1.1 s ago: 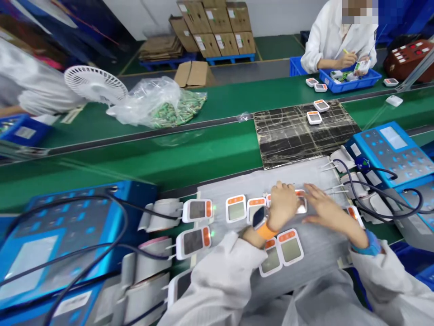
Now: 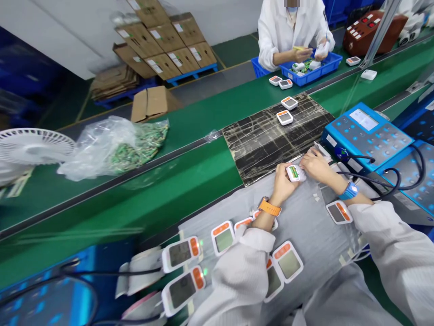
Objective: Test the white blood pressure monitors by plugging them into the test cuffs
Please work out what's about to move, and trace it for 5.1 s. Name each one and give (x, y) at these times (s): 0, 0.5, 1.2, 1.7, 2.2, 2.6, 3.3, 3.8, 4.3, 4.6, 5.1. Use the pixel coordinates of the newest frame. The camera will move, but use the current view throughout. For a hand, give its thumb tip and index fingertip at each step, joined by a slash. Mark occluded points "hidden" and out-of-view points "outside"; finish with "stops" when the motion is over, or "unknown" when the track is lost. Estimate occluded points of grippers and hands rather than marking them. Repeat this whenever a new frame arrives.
white blood pressure monitor: (264, 217) (264, 217) (264, 217) (268, 218) (301, 200) (311, 192) (314, 189) (314, 189) (316, 188) (321, 182) (317, 184)
left hand: (300, 183)/(292, 166) (302, 180)/(296, 164) (302, 178)/(297, 163) (280, 215)/(262, 209) (296, 211)/(302, 184) (312, 199)/(310, 181) (315, 196)/(313, 180) (316, 196)/(312, 180) (319, 196)/(314, 178) (323, 192)/(318, 174) (322, 220)/(315, 209)
right hand: (301, 165)/(301, 167) (305, 166)/(301, 167) (308, 168)/(304, 172) (318, 165)/(313, 166) (299, 198)/(300, 198) (322, 183)/(320, 184) (320, 178)/(322, 186) (322, 184)/(322, 189) (325, 185)/(322, 190) (330, 182)/(322, 185) (362, 203)/(352, 203)

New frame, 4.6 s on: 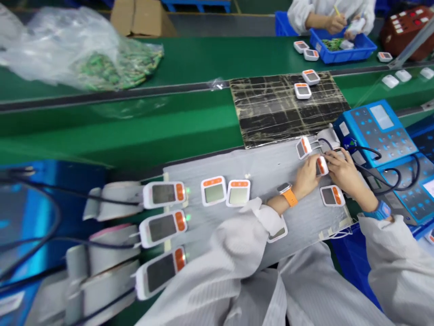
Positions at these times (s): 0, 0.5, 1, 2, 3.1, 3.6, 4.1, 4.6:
white blood pressure monitor: (279, 230) (279, 230) (279, 230) (279, 230) (318, 195) (321, 195) stops
left hand: (319, 176)/(321, 157) (312, 200)/(309, 189) (318, 203)/(313, 187) (287, 151)/(285, 138) (318, 208)/(320, 185) (320, 208)/(322, 185) stops
right hand: (329, 168)/(321, 169) (354, 193)/(346, 190) (348, 202)/(347, 199) (332, 195)/(330, 188) (336, 199)/(330, 190) (329, 189)/(324, 189) (329, 189)/(325, 190) (333, 199)/(325, 196)

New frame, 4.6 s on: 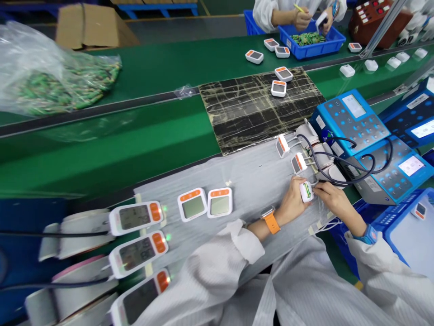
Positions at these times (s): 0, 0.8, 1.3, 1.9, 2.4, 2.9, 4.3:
white blood pressure monitor: (307, 191) (316, 194) (297, 204) (246, 229) stops
white blood pressure monitor: (136, 216) (136, 216) (136, 216) (136, 216) (133, 224) (134, 229) (232, 68)
left hand: (310, 203)/(306, 182) (316, 200)/(318, 181) (281, 242)/(271, 208) (67, 288)/(61, 262) (121, 234)/(133, 231) (118, 281)/(128, 264) (99, 232)/(122, 218)

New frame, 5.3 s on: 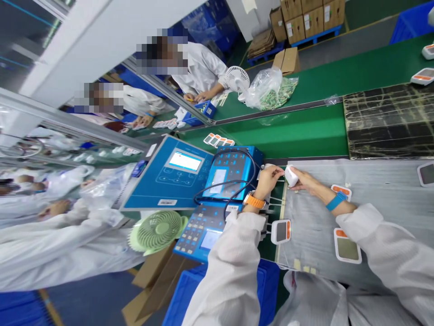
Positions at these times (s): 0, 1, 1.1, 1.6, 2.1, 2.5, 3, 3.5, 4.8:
white blood pressure monitor: (340, 193) (340, 193) (340, 193) (340, 193) (340, 193) (337, 197) (291, 200) (288, 198) (285, 200)
left hand: (283, 172)/(283, 173) (284, 183)/(283, 184) (284, 183)/(284, 183) (285, 181)/(284, 182) (288, 188)/(288, 168) (275, 195)/(279, 187) (277, 197)/(279, 197) (279, 196)/(280, 196) (280, 202)/(282, 205)
right hand: (290, 166)/(286, 175) (287, 170)/(285, 178) (287, 170)/(285, 178) (284, 171)/(282, 176) (295, 190)/(297, 180) (334, 206)/(336, 188) (290, 192)/(286, 194) (289, 190)/(283, 196) (284, 194)/(279, 196)

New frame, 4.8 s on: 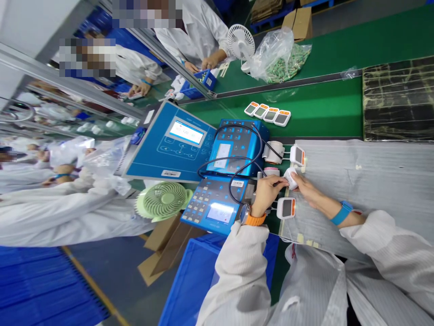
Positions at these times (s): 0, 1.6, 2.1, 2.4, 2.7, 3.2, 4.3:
white blood pressure monitor: (350, 225) (350, 225) (351, 222) (310, 217) (291, 207) (288, 208) (284, 208)
white blood pressure monitor: (286, 207) (385, 132) hidden hidden hidden hidden hidden
left hand: (286, 180)/(288, 184) (284, 205)/(283, 200) (281, 201)/(281, 204) (284, 202)/(284, 205) (283, 204)/(283, 206) (280, 202)/(283, 206) (279, 211)/(282, 213)
right hand: (290, 173)/(285, 174) (375, 139)/(395, 130) (351, 232)/(349, 212) (307, 215)/(306, 208) (288, 199)/(283, 206) (287, 199)/(283, 209) (282, 199)/(279, 203)

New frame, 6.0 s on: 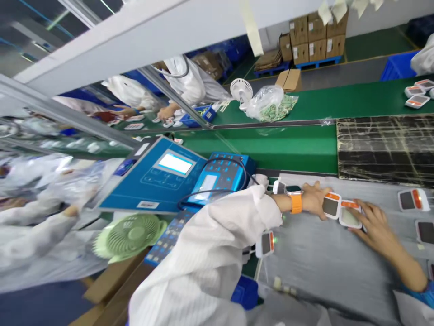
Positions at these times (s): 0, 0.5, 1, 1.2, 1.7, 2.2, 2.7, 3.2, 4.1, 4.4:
white blood pressure monitor: (351, 215) (375, 220) stops
white blood pressure monitor: (331, 206) (351, 214) (353, 214) (349, 211) stops
left hand: (326, 220)/(329, 191) (254, 207)/(253, 189) (259, 251)/(253, 233) (253, 245)/(256, 231) unknown
right hand: (352, 224)/(347, 208) (340, 227)/(340, 212) (340, 225)/(339, 211) (339, 225)/(337, 210) outside (390, 266)/(381, 246) (270, 315)/(272, 315) (269, 320)/(274, 323) stops

